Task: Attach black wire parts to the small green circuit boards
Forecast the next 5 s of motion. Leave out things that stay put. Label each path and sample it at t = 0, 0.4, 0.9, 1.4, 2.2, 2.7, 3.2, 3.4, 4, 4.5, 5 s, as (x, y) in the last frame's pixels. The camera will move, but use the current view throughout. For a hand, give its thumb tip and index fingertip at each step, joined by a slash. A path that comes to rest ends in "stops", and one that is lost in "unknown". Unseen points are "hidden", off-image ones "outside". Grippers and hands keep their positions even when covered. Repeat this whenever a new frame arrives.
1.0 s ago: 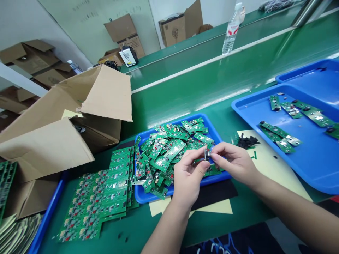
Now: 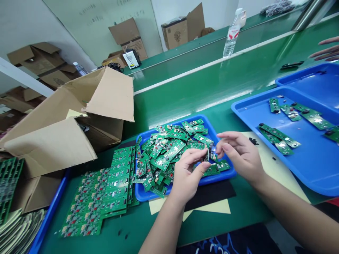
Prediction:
small green circuit board: (207, 155) (209, 157) (207, 155) (209, 157) (205, 153) (203, 152) (204, 156) (204, 155) (208, 173) (204, 170) (211, 183)
left hand: (211, 164)/(211, 152) (211, 164)/(212, 151) (204, 161)/(206, 147) (204, 161)/(210, 148) (205, 159)/(204, 150) (203, 155)/(200, 149) (207, 160)/(204, 151) (207, 159)/(204, 150) (211, 160)/(209, 157) (209, 160)/(205, 162) (211, 165)/(208, 169)
right hand: (219, 147)/(217, 139) (213, 154)/(214, 158) (214, 154)/(214, 161) (212, 159)/(216, 163) (211, 153)/(209, 159) (208, 160)/(204, 161) (209, 158)/(211, 162) (206, 158)/(210, 161) (211, 159)/(206, 157) (210, 159)/(206, 158) (211, 162)/(208, 161)

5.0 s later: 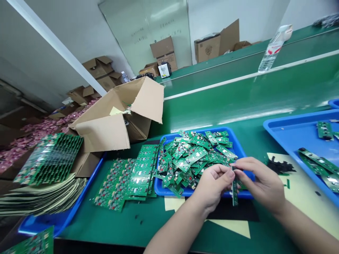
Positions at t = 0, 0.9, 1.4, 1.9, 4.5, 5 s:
small green circuit board: (234, 189) (308, 178) outside stops
black foam sheet: (229, 210) (229, 210) (230, 216) (232, 222) (220, 211) (220, 211)
left hand: (237, 172)/(231, 177) (191, 207)/(189, 219) unknown

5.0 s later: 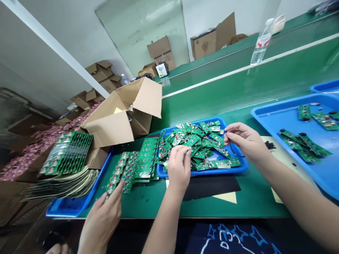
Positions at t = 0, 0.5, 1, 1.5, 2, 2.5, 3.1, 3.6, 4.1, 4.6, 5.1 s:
small green circuit board: (190, 143) (206, 137) (207, 141) (212, 145) (211, 147) (212, 146) (212, 147) (213, 145) (213, 148) (216, 153) (216, 144)
thin black strip: (231, 145) (226, 139) hidden hidden hidden hidden hidden hidden hidden (222, 138) (236, 130)
left hand: (189, 152)/(191, 149) (136, 161)/(141, 155) (201, 142)/(203, 135) (219, 153)/(215, 140) (218, 152)/(216, 147) (214, 148)/(222, 149) (214, 150)/(222, 148) (213, 147)/(219, 152) (211, 142)/(220, 143) (217, 146)/(222, 156) (215, 150)/(222, 137)
right hand: (227, 134)/(227, 132) (218, 143)/(219, 139) (219, 142)/(220, 138) (220, 142)/(221, 141) (223, 144)/(216, 141) (218, 148)/(207, 139) (217, 149)/(207, 139) (216, 148)/(210, 133) (221, 144)/(215, 142) (224, 143)/(220, 133) (222, 145)/(222, 146)

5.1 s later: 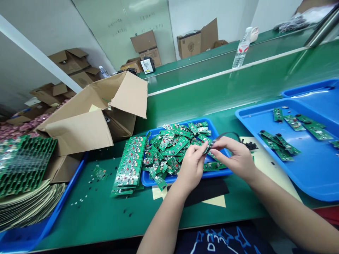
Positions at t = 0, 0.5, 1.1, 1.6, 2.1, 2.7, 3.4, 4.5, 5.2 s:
small green circuit board: (207, 149) (208, 147) (200, 151) (201, 159) (208, 155) (211, 155) (210, 160) (210, 151) (211, 156)
thin black strip: (227, 134) (211, 144) (222, 133) (232, 193) (223, 182) (233, 174) (229, 148) (214, 145) (216, 162)
left hand: (206, 155)/(212, 141) (209, 157)/(212, 140) (196, 155)/(198, 140) (200, 161)/(202, 151) (204, 157)/(203, 144) (213, 165)/(213, 147) (209, 159)/(219, 157) (208, 157)/(211, 143) (202, 156)/(207, 146)
right hand: (213, 151)/(213, 152) (213, 151)/(212, 153) (243, 131)/(228, 143) (233, 130)/(227, 136) (214, 160)/(216, 169) (212, 154)/(217, 162) (219, 148)/(216, 149) (218, 154)/(216, 156) (213, 161)/(216, 170)

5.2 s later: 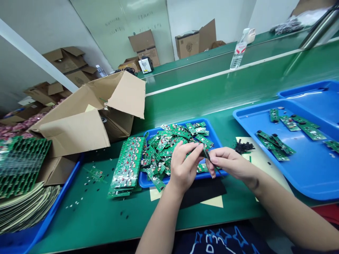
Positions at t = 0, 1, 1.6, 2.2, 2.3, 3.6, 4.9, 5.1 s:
small green circuit board: (209, 157) (205, 161) (205, 160) (207, 160) (208, 160) (202, 154) (268, 138) (268, 138)
thin black strip: (213, 164) hidden hidden hidden hidden (227, 160) (191, 132) (189, 133)
left hand: (200, 157)/(205, 147) (207, 159)/(209, 148) (205, 156)/(209, 151) (207, 158)/(210, 146) (207, 158)/(211, 147) (190, 149)/(192, 146) (196, 155)/(201, 151) (198, 157)/(203, 153)
right hand: (210, 162)/(213, 171) (208, 155)/(211, 160) (206, 154)/(211, 159) (210, 154)/(217, 160) (210, 155)/(217, 160) (207, 156)/(216, 150) (186, 138)/(190, 135) (185, 139)/(189, 135)

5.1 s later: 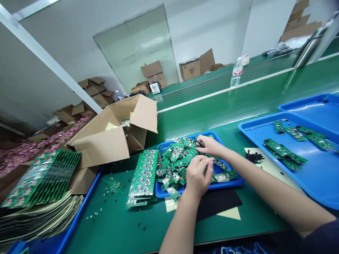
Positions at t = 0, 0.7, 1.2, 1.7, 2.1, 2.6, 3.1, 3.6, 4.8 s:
small green circuit board: hidden (218, 170) (203, 162) (204, 163) (204, 162) (206, 163) (199, 159) (211, 170) (211, 170)
thin black strip: (201, 144) (225, 156) (222, 168) (215, 172) (214, 168) (217, 163) (214, 153) (217, 161) hidden
left hand: (211, 164)/(215, 160) (222, 173)/(221, 170) (212, 161)/(211, 158) (214, 160)/(211, 165) (215, 160)/(211, 163) (216, 161)/(214, 159) (206, 160)/(206, 157) (214, 163)/(218, 159) (213, 161)/(219, 158)
right hand: (197, 149)/(201, 145) (223, 162)/(224, 160) (224, 165)/(217, 158) (220, 158)/(208, 152) (217, 160)/(209, 151) (216, 159)/(217, 165) (225, 157)/(229, 164) (220, 165)/(223, 171) (220, 163)/(223, 169)

